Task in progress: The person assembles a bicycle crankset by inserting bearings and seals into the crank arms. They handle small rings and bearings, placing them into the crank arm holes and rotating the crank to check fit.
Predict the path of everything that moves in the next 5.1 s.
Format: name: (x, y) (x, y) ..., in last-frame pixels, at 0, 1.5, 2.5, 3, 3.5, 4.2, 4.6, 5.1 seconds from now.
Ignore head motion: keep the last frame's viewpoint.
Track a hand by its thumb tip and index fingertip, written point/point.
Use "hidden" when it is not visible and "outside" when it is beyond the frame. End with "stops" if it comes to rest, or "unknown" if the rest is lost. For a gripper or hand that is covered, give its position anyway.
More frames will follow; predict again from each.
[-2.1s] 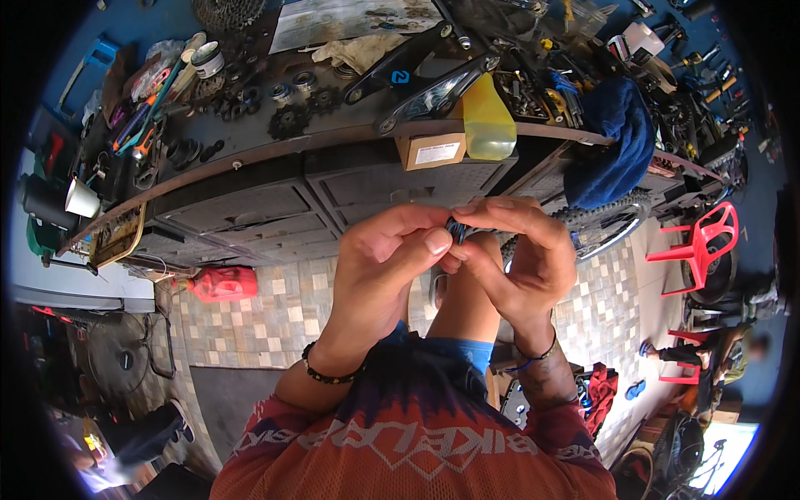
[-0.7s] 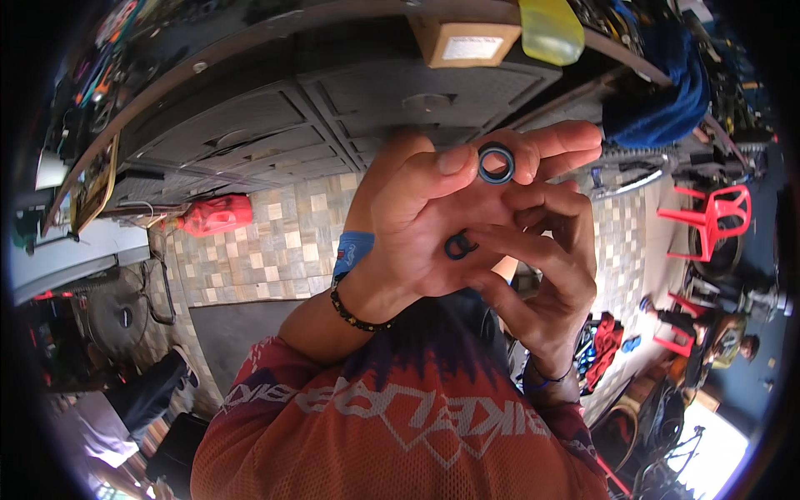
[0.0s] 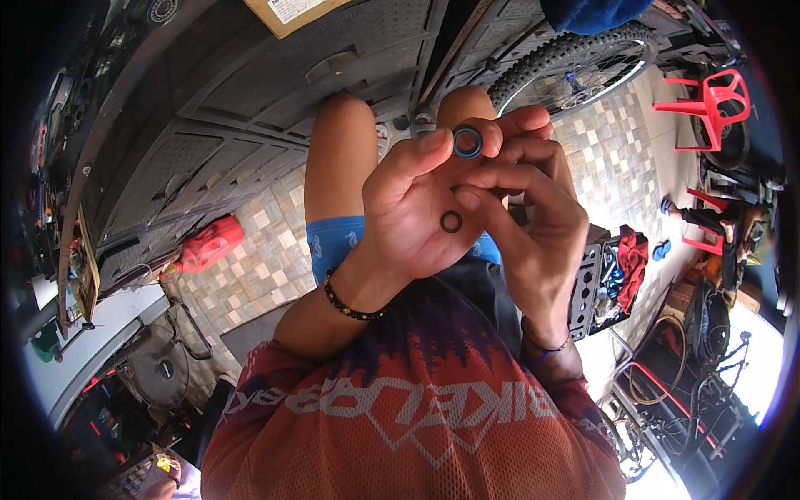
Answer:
blue sealed bearing: (466, 141) (532, 133) (455, 177) (455, 186) (450, 183) (448, 180) (454, 187) (455, 183)
blue-black seal ring: hidden (475, 126) (475, 125) (478, 138) (477, 133) (468, 131) (475, 141) (484, 168)
left hand: (417, 132)/(486, 155) (438, 129)/(479, 125) (422, 119)/(488, 125) (454, 131)/(502, 127) (442, 131)/(491, 135) (433, 126)/(486, 131) (438, 139)/(499, 135) (398, 99)/(509, 85)
right hand: (460, 207)/(469, 181) (533, 142)/(534, 124) (476, 186)/(480, 165) (490, 160)/(495, 135) (509, 163)/(517, 144) (515, 173)/(520, 143) (486, 169)/(493, 144) (494, 178)/(498, 157)

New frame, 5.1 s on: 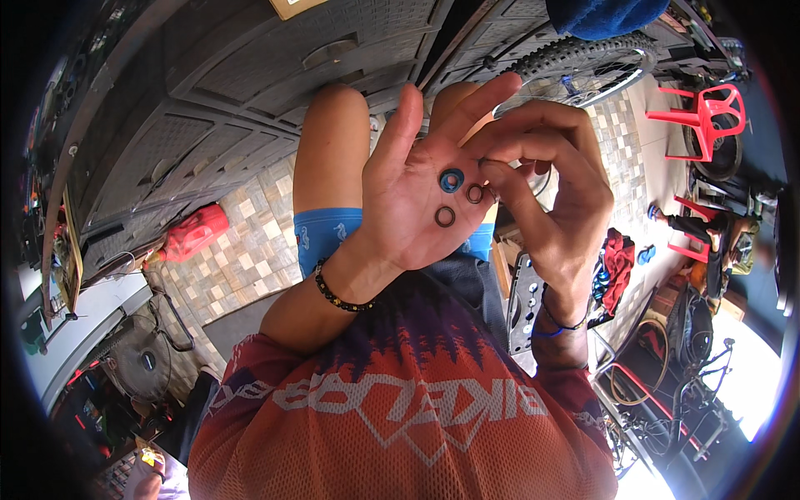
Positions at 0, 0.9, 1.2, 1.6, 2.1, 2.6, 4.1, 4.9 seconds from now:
blue sealed bearing: (451, 181) (435, 163) (424, 156) (412, 155) (419, 165) (408, 171) (364, 171) (348, 175)
blue sealed bearing: (452, 177) (434, 161) (423, 153) (412, 153) (420, 162) (408, 167) (366, 169) (350, 172)
thin dark metal washer: (445, 216) (431, 196) (420, 189) (409, 188) (415, 201) (405, 205) (368, 203) (353, 207)
thin dark metal washer: (475, 194) (455, 175) (447, 168) (435, 166) (444, 177) (433, 180) (390, 177) (374, 180)
blue-black seal ring: (484, 164) hidden hidden hidden hidden (484, 48) hidden hidden
left hand: (399, 89)/(512, 82) (400, 88)/(488, 74) (385, 82)/(476, 67) (368, 83)/(463, 62) (368, 82)/(471, 60) (351, 87)/(461, 60) (309, 104)/(405, 66) (295, 113)/(391, 67)
right hand: (493, 174)/(499, 153) (480, 156)/(489, 145) (471, 149)/(481, 135) (470, 155)/(479, 139) (449, 170)/(443, 147) (487, 55)/(483, 4) unknown

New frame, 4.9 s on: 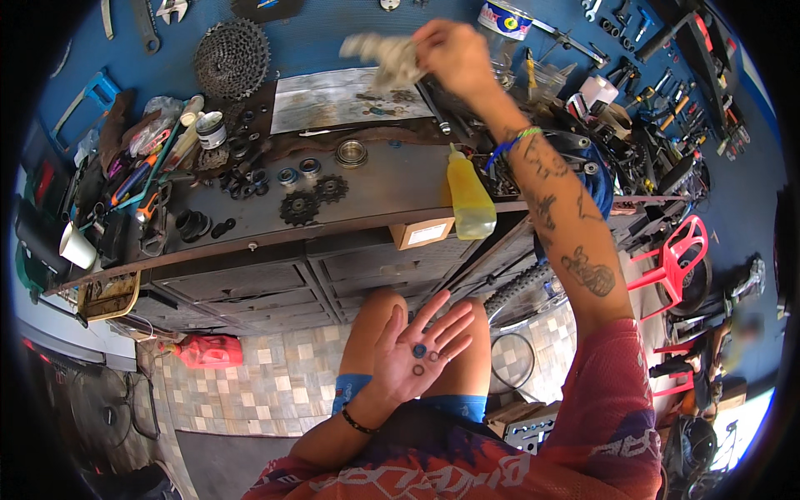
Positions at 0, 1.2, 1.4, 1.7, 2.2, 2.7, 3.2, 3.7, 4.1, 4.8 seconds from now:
thin dark metal washer: (434, 356) (426, 347) (426, 349) (432, 350) (437, 350) (441, 350) (446, 351) (445, 353) (459, 355) (487, 359)
left hand: (398, 308)/(451, 294) (368, 296)/(430, 275) (367, 295)/(433, 276) (365, 295)/(437, 276) (376, 294)/(444, 273) (377, 292)/(446, 273) stops
right hand: (424, 50)/(421, 43) (407, 150)/(410, 142) (413, 223)/(408, 207) (438, 343)/(429, 334) (436, 365)/(427, 353) (454, 357)/(448, 336) (454, 362)/(449, 340) (449, 359)/(446, 343) (458, 363)/(449, 346) (495, 372)/(487, 349)

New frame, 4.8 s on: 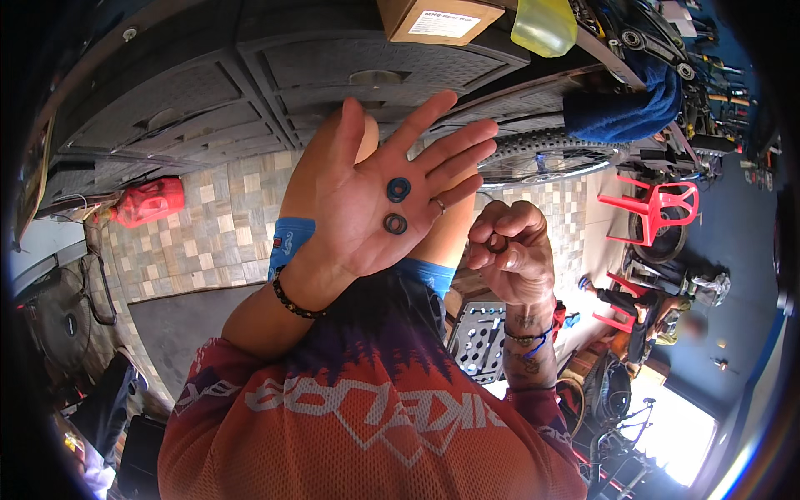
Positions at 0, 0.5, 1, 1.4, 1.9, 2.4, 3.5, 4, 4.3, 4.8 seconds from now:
blue sealed bearing: (398, 190) (392, 192) (389, 192) (396, 196) (399, 199) (399, 196) hidden (405, 201) stops
thin dark metal washer: (498, 242) (454, 229) (414, 218) (417, 221) (419, 224) (422, 228) hidden hidden (427, 229) hidden
right hand: (504, 267)/(501, 227) (426, 242)/(418, 216) (423, 237)/(418, 208) (413, 237)/(406, 213) (417, 239)/(400, 220) (418, 246)/(401, 220) (416, 248)/(406, 217) (414, 246)/(413, 219) (414, 244)/(410, 216) (413, 250)/(403, 222)

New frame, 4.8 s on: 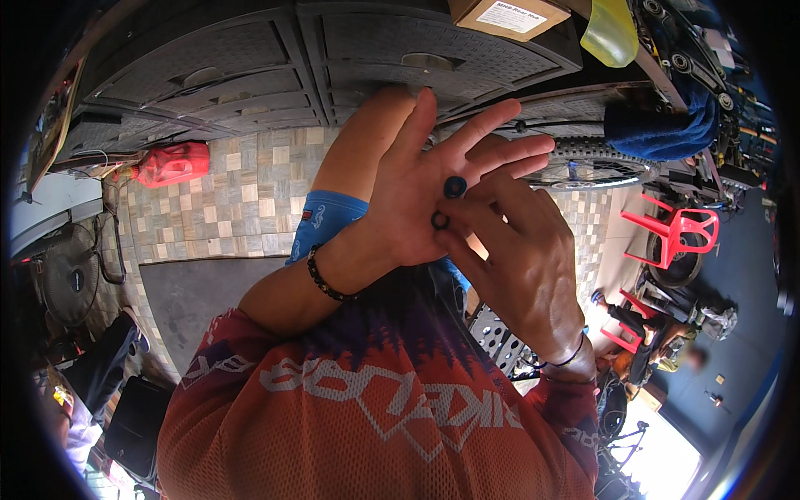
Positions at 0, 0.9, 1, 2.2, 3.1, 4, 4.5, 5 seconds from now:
blue sealed bearing: (454, 189) (457, 192) (457, 191) (461, 191) (533, 278) (532, 266) stops
blue sealed bearing: (455, 185) (458, 189) (459, 188) (464, 188) (536, 276) (535, 264) stops
thin dark metal washer: (440, 220) (447, 235) (445, 231) (442, 229) (517, 295) (517, 284) stops
thin dark metal washer: hidden hidden hidden (484, 223) (540, 298) (539, 286) stops
blue-black seal ring: (440, 220) (447, 235) (445, 231) (442, 229) (517, 295) (517, 284) stops
left hand: (411, 89)/(520, 108) (415, 92)/(525, 109) (415, 91)/(526, 108) (414, 74)/(540, 95) (535, 185)/(595, 231) (532, 175)/(592, 219) unknown
right hand: (456, 237)/(452, 207) (465, 249)/(461, 216) (465, 247)/(460, 216) (548, 199)/(564, 166) (518, 316)/(524, 299) (515, 305)/(524, 289) (517, 305)/(524, 288) (533, 317)/(529, 303)

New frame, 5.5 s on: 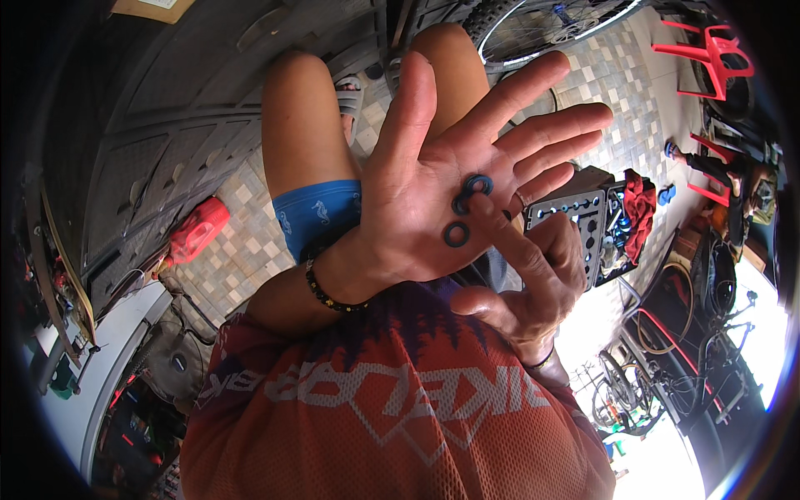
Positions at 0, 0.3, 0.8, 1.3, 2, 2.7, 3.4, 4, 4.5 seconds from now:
blue sealed bearing: (464, 203) (458, 208) (457, 208) (446, 202) (441, 195) hidden hidden hidden (317, 167)
blue sealed bearing: (478, 186) (476, 187) (474, 186) (464, 182) (459, 174) hidden hidden hidden (318, 141)
thin dark metal washer: (455, 234) (456, 233) (454, 233) (445, 231) (441, 223) hidden hidden hidden (328, 204)
thin dark metal washer: (505, 217) (504, 218) (500, 224) (494, 220) (490, 214) hidden hidden hidden (351, 153)
blue-black seal ring: (455, 234) (456, 233) (454, 233) (445, 231) (441, 223) hidden hidden (339, 199) (345, 115)
left hand: (381, 57)/(562, 63) (377, 57)/(562, 63) (375, 57)/(559, 62) (353, 69)/(541, 42) (356, 54)/(536, 42) unknown
right hand: (432, 309)/(478, 205) (444, 305)/(484, 220) (512, 257)/(537, 203) (561, 182)/(543, 179) (498, 224)/(522, 202) (418, 194)/(412, 178) (387, 188)/(376, 161) (369, 213)/(349, 189) (370, 136)/(349, 106)

